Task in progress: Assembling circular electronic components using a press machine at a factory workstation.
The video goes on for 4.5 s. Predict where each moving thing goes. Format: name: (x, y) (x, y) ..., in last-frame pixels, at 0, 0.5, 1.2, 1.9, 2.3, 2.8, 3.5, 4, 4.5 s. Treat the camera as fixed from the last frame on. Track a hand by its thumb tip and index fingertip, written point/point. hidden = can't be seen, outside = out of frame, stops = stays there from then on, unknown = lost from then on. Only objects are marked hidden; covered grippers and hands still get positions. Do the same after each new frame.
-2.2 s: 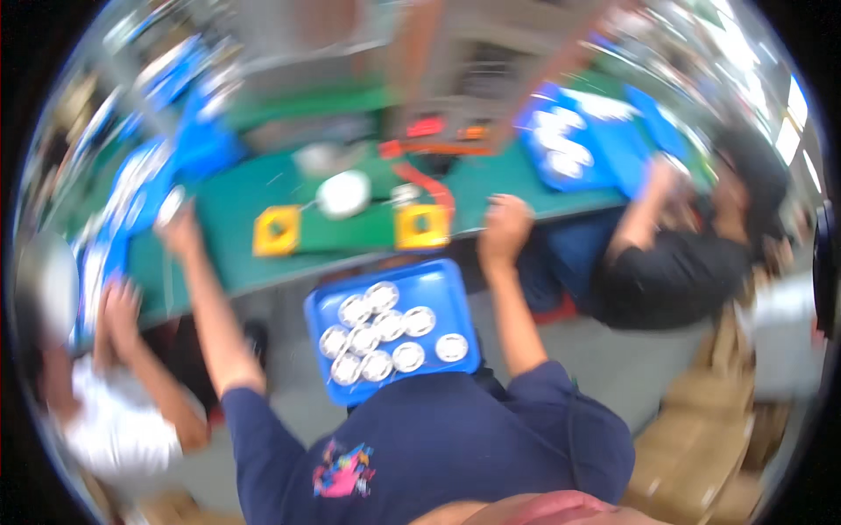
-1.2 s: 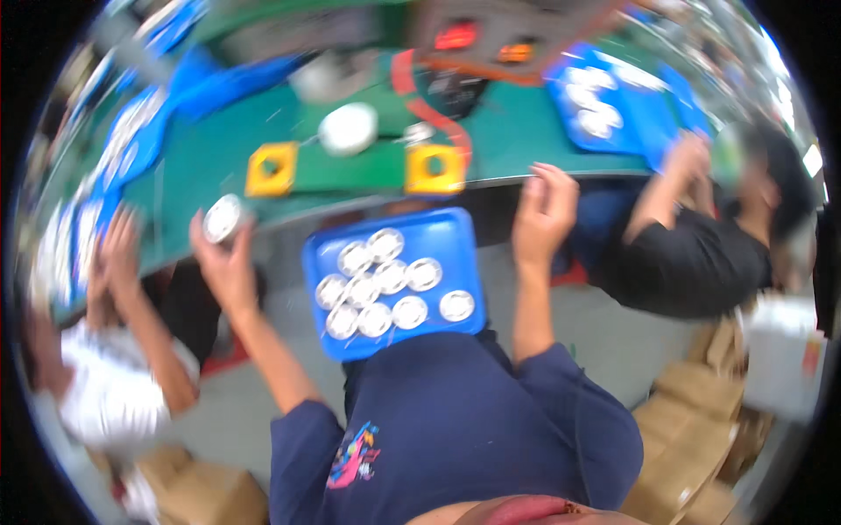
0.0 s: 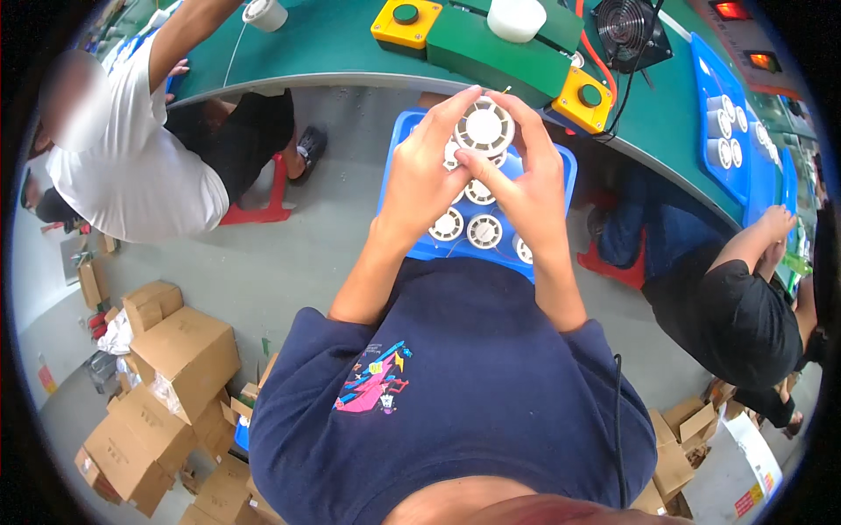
white round wired component: (484, 129) (522, 14) (530, 9) stops
left hand: (475, 155)/(477, 90) (509, 40)/outside (523, 35)/outside (424, 3)/outside (408, 12)/(405, 1) stops
right hand: (461, 158)/(492, 103) (497, 32)/outside (503, 19)/outside (505, 10)/outside (506, 4)/outside (575, 63)/(601, 56) (574, 102)/(588, 106) (556, 30)/(576, 12) (509, 17)/outside

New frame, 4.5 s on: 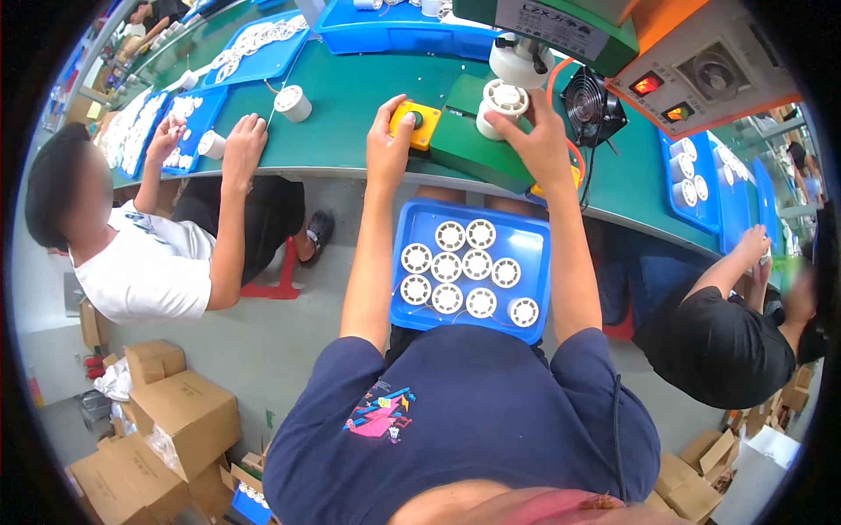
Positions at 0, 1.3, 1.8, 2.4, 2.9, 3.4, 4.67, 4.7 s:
white round wired component: (505, 101) (685, 194) stops
white round wired component: (293, 104) (293, 104) (286, 107) (343, 153) (489, 227) (528, 185) (493, 99) (493, 99)
left hand: (409, 113)/(405, 97) (385, 146)/(371, 131) (311, 104)/(264, 111) (372, 155)/(319, 138) (496, 251)/(470, 195) (512, 204)/(521, 155) (479, 116)/(469, 81) (476, 117)/(468, 80)
right hand: (491, 113)/(510, 90) (674, 183)/(687, 206) (670, 183)/(692, 205) (620, 235)/(614, 230) (478, 254)/(498, 198) (498, 208)/(529, 162) (461, 111)/(492, 80) (457, 112)/(487, 80)

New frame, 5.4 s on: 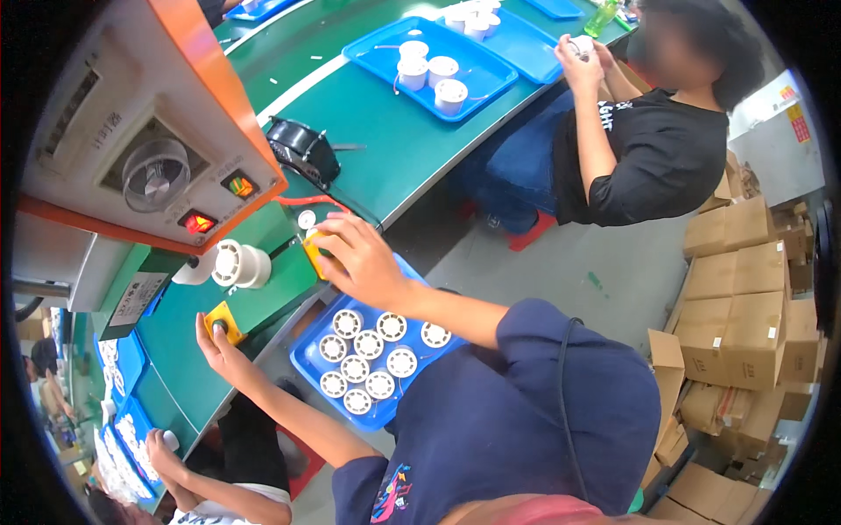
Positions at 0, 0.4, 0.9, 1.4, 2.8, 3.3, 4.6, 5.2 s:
white round wired component: (234, 262) (234, 262) (234, 262) (235, 257) (434, 114) stops
white round wired component: (390, 327) (390, 327) (390, 327) (390, 327) (390, 327) (392, 324) (362, 348) (361, 342)
left hand: (213, 326)/(199, 315) (217, 328)/(203, 315) (216, 320)/(205, 312) (219, 319)/(208, 310) (241, 354)/(227, 351) (379, 341)/(366, 329) (396, 339)/(344, 327) (378, 340)/(356, 331)
right hand: (319, 264)/(318, 237) (328, 261)/(330, 253) (294, 249)/(292, 227) (241, 281)/(223, 237) (452, 118)/(480, 104) (409, 334)/(389, 306) (387, 337)/(357, 301) (386, 312)/(361, 305)

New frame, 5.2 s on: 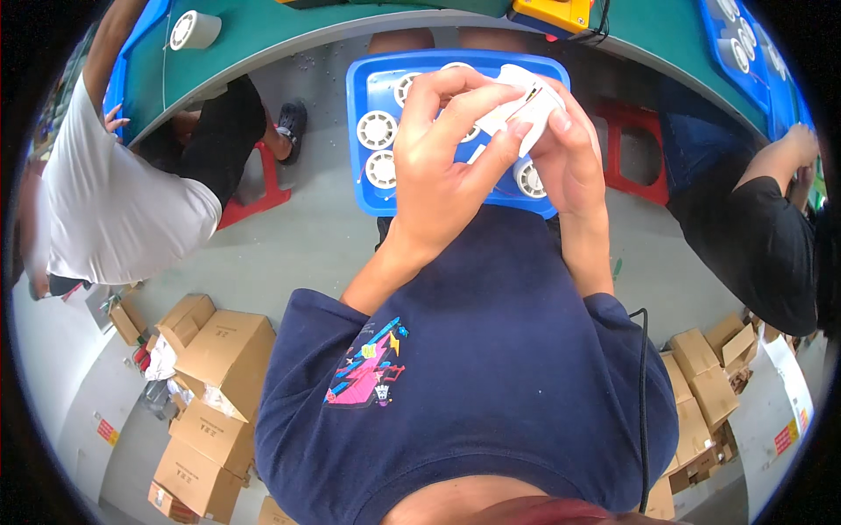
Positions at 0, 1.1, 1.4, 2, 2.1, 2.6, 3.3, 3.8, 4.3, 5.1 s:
white round wired component: (522, 109) (459, 258) (469, 260) (472, 265) (472, 266) (472, 265) (460, 261) (456, 263) (454, 260) (462, 225)
left hand: (520, 127)/(517, 92) (477, 226)/(467, 228) (484, 218)/(464, 238) (480, 221)/(479, 250) (479, 220)/(478, 249) (476, 220)/(475, 254) (465, 232)/(475, 245) (468, 235)/(476, 231) (453, 222)/(470, 223) (483, 177)/(503, 170)
right hand: (558, 111)/(518, 76) (457, 283)/(470, 240) (454, 293)/(462, 235) (459, 295)/(487, 264) (460, 295)/(492, 264) (462, 293)/(495, 268) (470, 284)/(486, 256) (469, 292)/(481, 263) (474, 281)/(477, 257) (500, 237)/(472, 179)

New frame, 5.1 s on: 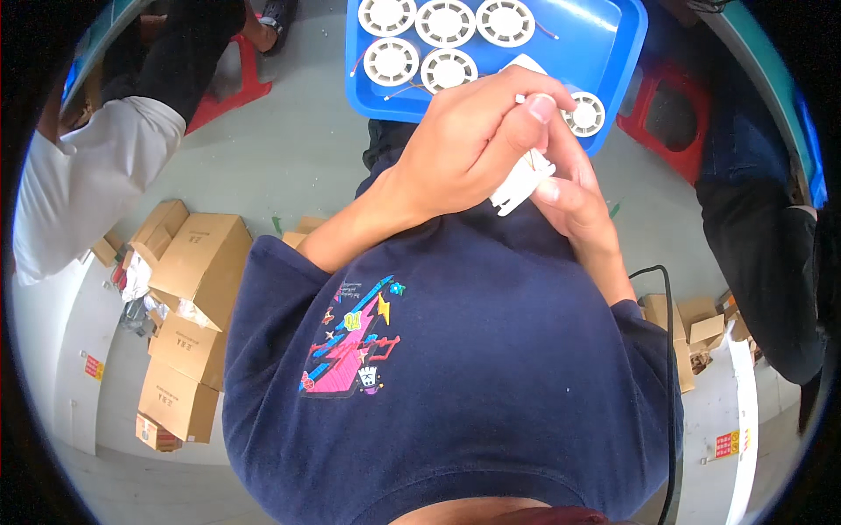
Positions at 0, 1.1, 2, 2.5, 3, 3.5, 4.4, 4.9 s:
white round wired component: (522, 177) (548, 28) outside outside (682, 71) hidden hidden hidden
left hand: (542, 101)/(563, 98) outside outside outside (671, 116)/(706, 42) unknown
right hand: (540, 182)/(509, 94) (503, 99)/(583, 2) (486, 11)/outside outside (709, 70)/(685, 41) unknown

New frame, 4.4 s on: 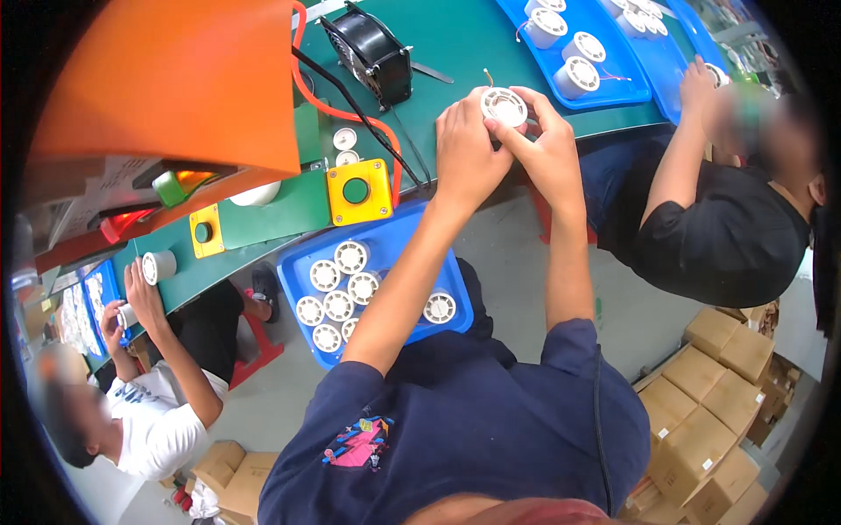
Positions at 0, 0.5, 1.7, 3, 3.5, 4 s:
left hand: (521, 128)/(485, 91) (502, 123)/(481, 78) (518, 128)/(480, 77) (506, 120)/(464, 77) unknown
right hand: (490, 124)/(510, 94) (487, 112)/(507, 88) (487, 121)/(511, 92) (473, 123)/(500, 93) stops

